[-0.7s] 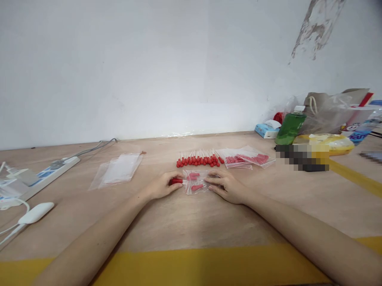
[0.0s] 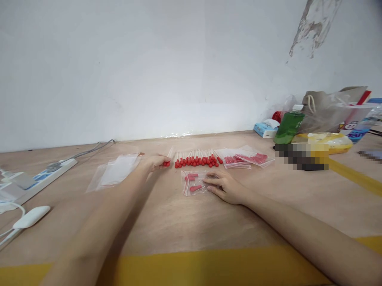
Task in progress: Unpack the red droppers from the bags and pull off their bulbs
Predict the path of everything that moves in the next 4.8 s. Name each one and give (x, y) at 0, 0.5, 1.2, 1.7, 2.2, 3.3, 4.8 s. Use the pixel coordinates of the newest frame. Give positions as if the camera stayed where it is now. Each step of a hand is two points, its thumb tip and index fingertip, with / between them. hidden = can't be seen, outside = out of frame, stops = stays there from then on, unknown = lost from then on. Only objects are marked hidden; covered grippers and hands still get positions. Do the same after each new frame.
bunch of red-bulb droppers: (174, 170) (171, 162) (171, 162) (171, 162) (171, 162) hidden hidden
bunch of red-bulb droppers: (200, 188) (200, 188) (197, 181) (191, 183) (184, 180) (168, 163) (167, 163)
right hand: (209, 188)/(202, 181) (209, 188)/(202, 182) (207, 180)/(206, 178) (207, 183)/(203, 181) (208, 187)/(203, 180) (209, 188)/(203, 180) (205, 188)/(199, 180)

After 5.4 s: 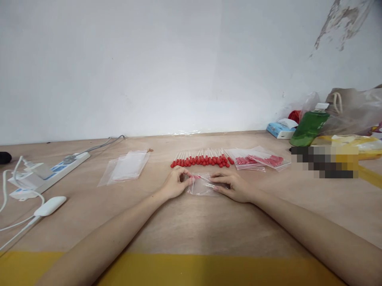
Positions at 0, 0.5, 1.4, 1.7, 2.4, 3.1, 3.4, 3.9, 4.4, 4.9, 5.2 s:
clear zip bag: (204, 184) (201, 184) (200, 195) (197, 188) (126, 163) (133, 162) stops
clear zip bag: (244, 157) (244, 157) (244, 157) (244, 157) (259, 148) (201, 186) (199, 188) (193, 191) (194, 193) (193, 191) (196, 188)
single red-bulb dropper: (199, 177) (167, 148) (174, 161) (174, 161) (174, 161) hidden hidden hidden hidden hidden hidden
left hand: (194, 179)/(190, 178) (165, 153)/(160, 151) (197, 199)/(205, 182) (192, 196)/(188, 177) (138, 163)/(131, 155) (200, 194)/(206, 175) (200, 192)/(204, 178) (206, 181)/(209, 184) (201, 180)/(204, 185) (196, 180)/(200, 170) (193, 196)/(195, 176)
right hand: (215, 189)/(208, 181) (216, 188)/(209, 180) (216, 194)/(207, 184) (221, 178)/(215, 173) (261, 143)/(260, 145) (211, 182)/(209, 178) (207, 185)/(209, 177) (205, 185)/(207, 173) (209, 182)/(212, 174) (206, 186)/(201, 185) (203, 189)/(203, 187)

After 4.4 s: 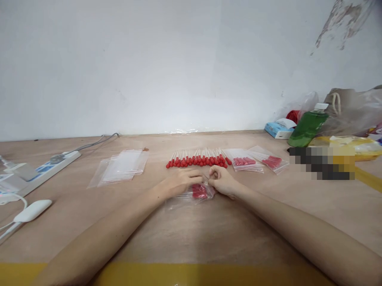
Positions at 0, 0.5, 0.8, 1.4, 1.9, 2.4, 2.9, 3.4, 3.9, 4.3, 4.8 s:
bunch of red-bulb droppers: hidden hidden (191, 184) (194, 185) (221, 159) (231, 157) (224, 158) (224, 158) hidden hidden hidden
bunch of red-bulb droppers: hidden hidden hidden hidden (191, 194) (191, 194) (191, 194) (190, 192) (191, 191) (203, 184) (229, 139)
left hand: (199, 182)/(201, 187) (193, 182)/(197, 172) (190, 199)/(192, 178) (191, 198)/(193, 180) (190, 196)/(193, 180) (190, 196)/(192, 181) (190, 199)/(192, 180) (189, 195)/(192, 181) (189, 197)/(192, 181) (190, 198)/(192, 181) (190, 202)/(196, 181)
right hand: (207, 184)/(210, 175) (203, 188)/(198, 187) (200, 192)/(200, 189) (197, 189)/(199, 186) (231, 152)/(231, 152) (231, 153)/(228, 152) (217, 181)/(217, 182) (199, 201)/(202, 196) (201, 199)/(202, 190) (207, 185)/(208, 179) (236, 139)/(236, 135)

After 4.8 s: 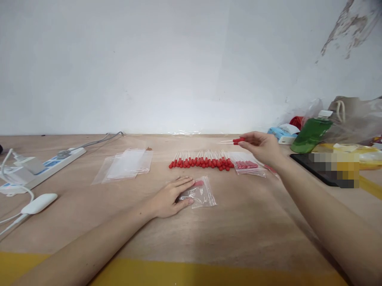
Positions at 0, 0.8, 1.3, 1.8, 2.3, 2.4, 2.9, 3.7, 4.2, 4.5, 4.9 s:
clear zip bag: (196, 194) (197, 194) (195, 194) (193, 195) (191, 195) (189, 193) (128, 158) (128, 162) stops
clear zip bag: (246, 162) (246, 162) (246, 162) (246, 162) (246, 162) (247, 163) (250, 167) (213, 190) (214, 193) (217, 196) (215, 200)
bunch of red-bulb droppers: (233, 141) (224, 160) hidden hidden hidden hidden hidden hidden hidden hidden hidden
single red-bulb dropper: (195, 185) (195, 186) (218, 171) (216, 156) hidden hidden hidden hidden hidden hidden hidden
left hand: (193, 202)/(198, 182) (189, 196)/(195, 184) (188, 196)/(194, 184) (196, 206)/(206, 194) (184, 188)/(176, 183) (183, 188)/(175, 187) (122, 154)/(115, 152) (200, 181)/(192, 176) (202, 189)/(194, 175) (202, 192)/(198, 175) (198, 187)/(197, 174)
right hand: (240, 143)/(239, 138) (204, 187)/(204, 183) (223, 165)/(226, 165) (214, 154)/(216, 154) (238, 161)/(240, 160) (243, 171)/(242, 160) (260, 173)/(259, 176) (197, 193)/(202, 197) (201, 186)/(190, 184) (201, 186)/(195, 188) (201, 184)/(195, 189)

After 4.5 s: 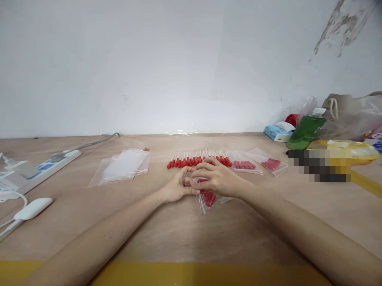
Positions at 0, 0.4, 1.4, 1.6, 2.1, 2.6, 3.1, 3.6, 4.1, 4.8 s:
clear zip bag: (214, 195) (212, 199) (203, 190) (204, 187) (204, 190) (206, 190) (206, 189) (204, 187) stops
bunch of red-bulb droppers: hidden (203, 194) (203, 194) (203, 194) (203, 193) (204, 192) (197, 190) (176, 179) (162, 163) (168, 160)
left hand: (200, 192)/(196, 175) (196, 187)/(194, 174) (191, 183)/(192, 185) (195, 190)/(197, 182) (194, 202)/(203, 191) (194, 198)/(200, 190) (195, 188)/(196, 189) (173, 179)/(175, 181) (156, 162)/(156, 162) (170, 167)/(170, 160)
right hand: (199, 185)/(193, 188) (199, 184)/(194, 189) (216, 200)/(210, 185) (216, 193)/(209, 182) (215, 190)/(210, 183) (215, 189)/(212, 184) (215, 191)/(210, 184) (218, 193)/(212, 182) stops

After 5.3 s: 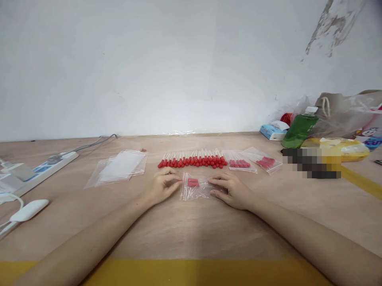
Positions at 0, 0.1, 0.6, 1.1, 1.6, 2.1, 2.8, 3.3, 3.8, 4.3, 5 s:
clear zip bag: (198, 187) (198, 188) (198, 187) (198, 187) (198, 187) (197, 188) (195, 189) (181, 172) (123, 162) stops
clear zip bag: (239, 161) (239, 161) (239, 161) (239, 161) (239, 161) (239, 161) (239, 161) (239, 160) (244, 162) (223, 198) (203, 186)
bunch of red-bulb droppers: (198, 183) (198, 183) (197, 186) (151, 148) (168, 160) (167, 160) hidden hidden hidden hidden hidden
left hand: (180, 181)/(182, 180) (189, 185)/(192, 182) (193, 189)/(189, 185) (146, 148)/(144, 142) (169, 157)/(174, 157) (183, 179)/(189, 173) (186, 190)/(183, 187) (176, 173)/(171, 176) (128, 155)/(116, 148) (199, 182)/(199, 193) (195, 185)/(191, 180)
right hand: (213, 192)/(207, 181) (213, 192)/(206, 181) (213, 193)/(205, 181) (214, 192)/(207, 183) (214, 192)/(207, 183) (212, 194)/(205, 183) (228, 173)/(224, 170) (246, 166)/(246, 169) (250, 167)/(252, 170) (205, 195)/(211, 198) (198, 181)/(195, 178)

